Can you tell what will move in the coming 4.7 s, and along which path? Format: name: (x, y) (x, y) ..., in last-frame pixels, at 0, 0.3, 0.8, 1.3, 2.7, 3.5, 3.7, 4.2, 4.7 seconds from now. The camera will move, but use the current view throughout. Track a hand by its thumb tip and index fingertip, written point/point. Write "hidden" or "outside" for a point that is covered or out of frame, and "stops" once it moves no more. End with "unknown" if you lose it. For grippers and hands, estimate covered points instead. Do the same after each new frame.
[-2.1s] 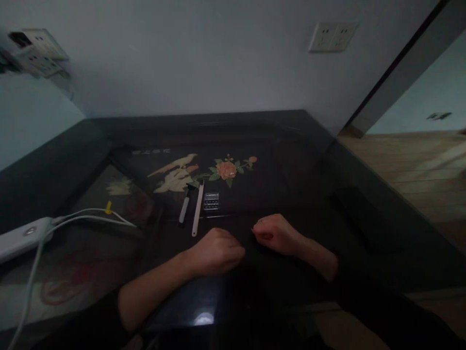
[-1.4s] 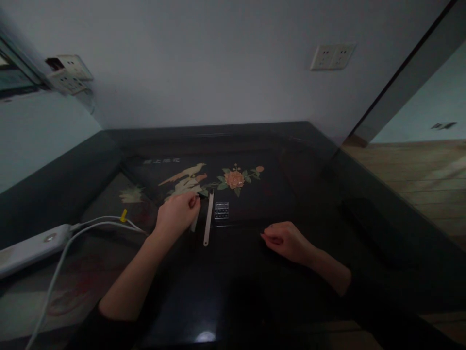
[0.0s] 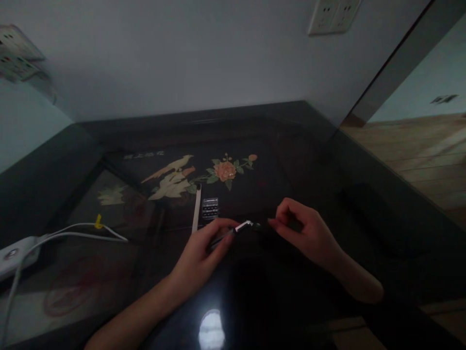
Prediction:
gray razor handle: (228, 235) (230, 237) (234, 240) (233, 240) (233, 243) (220, 236) (222, 232) (230, 250) (240, 255)
green-striped razor cartridge: (257, 227) (261, 231) (263, 232) (262, 230) (260, 232) (261, 228) (260, 227) (266, 214) (261, 218)
left hand: (233, 235)/(240, 229) (228, 239)/(238, 227) (232, 244)/(249, 221) (235, 244)/(250, 221) (229, 245)/(248, 224) (223, 237)/(234, 215) (225, 235)/(232, 216) (239, 232)/(238, 234) (245, 245)/(242, 243)
right hand: (270, 219)/(283, 226) (259, 245)/(255, 223) (259, 245)/(254, 229) (255, 239)/(255, 235) (254, 245)/(250, 227) (256, 241)/(252, 219) (255, 239)/(251, 216) (262, 223)/(261, 213) (256, 229)/(257, 213)

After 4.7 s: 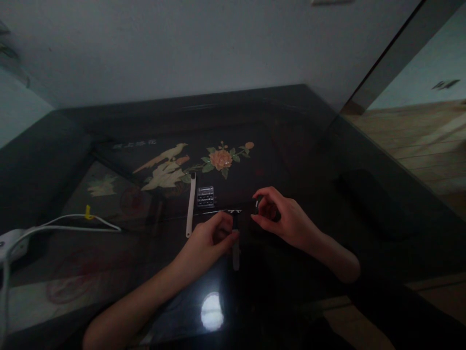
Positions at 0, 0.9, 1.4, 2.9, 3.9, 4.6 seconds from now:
green-striped razor cartridge: (258, 205) (252, 212) (250, 212) (238, 220) (186, 180) (184, 184)
white toothbrush: (191, 204) (191, 204) (191, 204) (191, 204) (191, 204) (222, 194)
left hand: (241, 233)/(237, 230) (233, 227)/(230, 230) (234, 230)/(231, 232) (239, 229)/(236, 212) (192, 191)/(188, 170) (192, 198)/(182, 170)
right hand: (252, 216)/(254, 201) (254, 220)/(249, 201) (251, 221)/(247, 203) (238, 238)/(231, 209) (199, 226)/(199, 227) (185, 221)/(183, 218)

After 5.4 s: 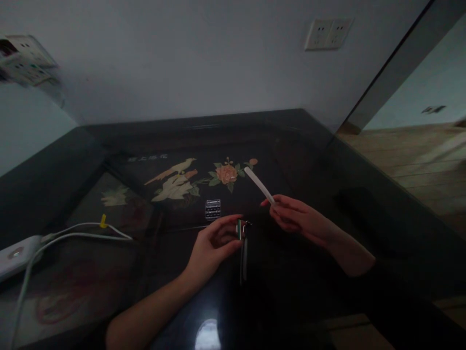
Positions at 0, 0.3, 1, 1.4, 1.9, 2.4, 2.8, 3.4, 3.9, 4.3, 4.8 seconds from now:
green-striped razor cartridge: (240, 229) (234, 221) (222, 216) (226, 220) stops
white toothbrush: (267, 194) (267, 204) (255, 230) (255, 237) stops
left hand: (245, 241)/(241, 217) (239, 230)/(237, 211) (227, 229)/(225, 206) (229, 238)/(227, 209) (230, 244)/(227, 213) (228, 238)/(224, 210) stops
right hand: (272, 207)/(262, 206) (267, 212)/(256, 205) (260, 233)/(245, 221) (257, 240)/(243, 229) (259, 240)/(245, 231) (260, 238)/(246, 228) (259, 238)/(246, 228) (257, 241)/(244, 228) stops

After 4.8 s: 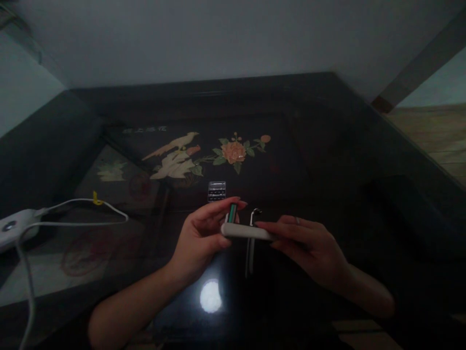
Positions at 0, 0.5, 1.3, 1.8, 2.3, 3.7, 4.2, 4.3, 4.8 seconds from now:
green-striped razor cartridge: (231, 218) (229, 223) (230, 224) (228, 229) (228, 226) (229, 229) (227, 225) stops
white toothbrush: (267, 234) (271, 234) (266, 239) (269, 229) (272, 223) (269, 225) (276, 233) (266, 240) (273, 221)
left hand: (236, 240)/(232, 200) (234, 244)/(230, 205) (234, 246)/(230, 207) (231, 244)/(233, 210) (231, 244)/(231, 208) (232, 252)/(234, 209) (228, 247)/(232, 205) (228, 245)/(233, 203) (226, 241)/(229, 202)
right hand: (272, 241)/(255, 224) (272, 242)/(256, 225) (269, 242)/(254, 231) (272, 234)/(257, 221) (274, 232)/(260, 218) (272, 235)/(257, 220) (278, 238)/(262, 221) (273, 243)/(256, 225) (273, 230)/(258, 214)

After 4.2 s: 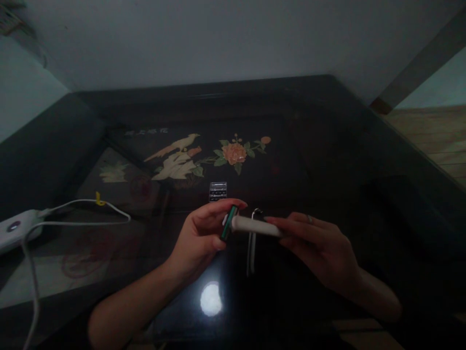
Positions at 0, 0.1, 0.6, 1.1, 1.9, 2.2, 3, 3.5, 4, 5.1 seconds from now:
white toothbrush: (277, 231) (267, 239) (274, 221) (271, 229) (266, 238) (268, 235) (266, 234) (266, 232) (267, 234) (268, 226)
right hand: (279, 236)/(263, 220) (274, 241)/(257, 224) (274, 229)/(259, 213) (272, 237)/(258, 218) (268, 246)/(253, 233) (268, 243)/(254, 230) (266, 238)/(253, 226) (267, 240)/(254, 225) (268, 240)/(255, 225) (271, 237)/(258, 223)

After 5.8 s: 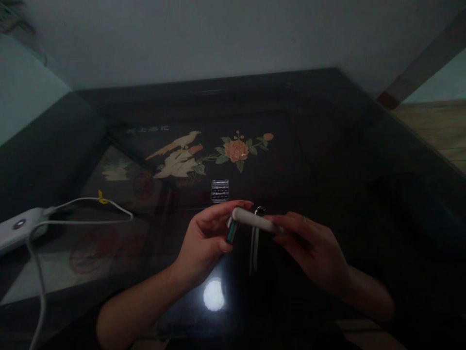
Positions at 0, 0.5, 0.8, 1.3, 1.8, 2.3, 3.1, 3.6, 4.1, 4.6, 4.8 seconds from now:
green-striped razor cartridge: (233, 227) (231, 221) (231, 223) (230, 223) (230, 221) (229, 226) (226, 221) (228, 221) (230, 220) (231, 224) (232, 219)
white toothbrush: (273, 227) (271, 235) (271, 231) (274, 225) (272, 234) (275, 226) (272, 237) (277, 223) (269, 244) (275, 223) (270, 242)
left hand: (236, 245)/(235, 206) (237, 240)/(234, 201) (235, 243)/(235, 202) (233, 239)/(233, 201) (233, 239)/(235, 200) (233, 240)/(233, 203) (233, 234)/(231, 201) (236, 232)/(231, 201) (236, 234)/(235, 202) stops

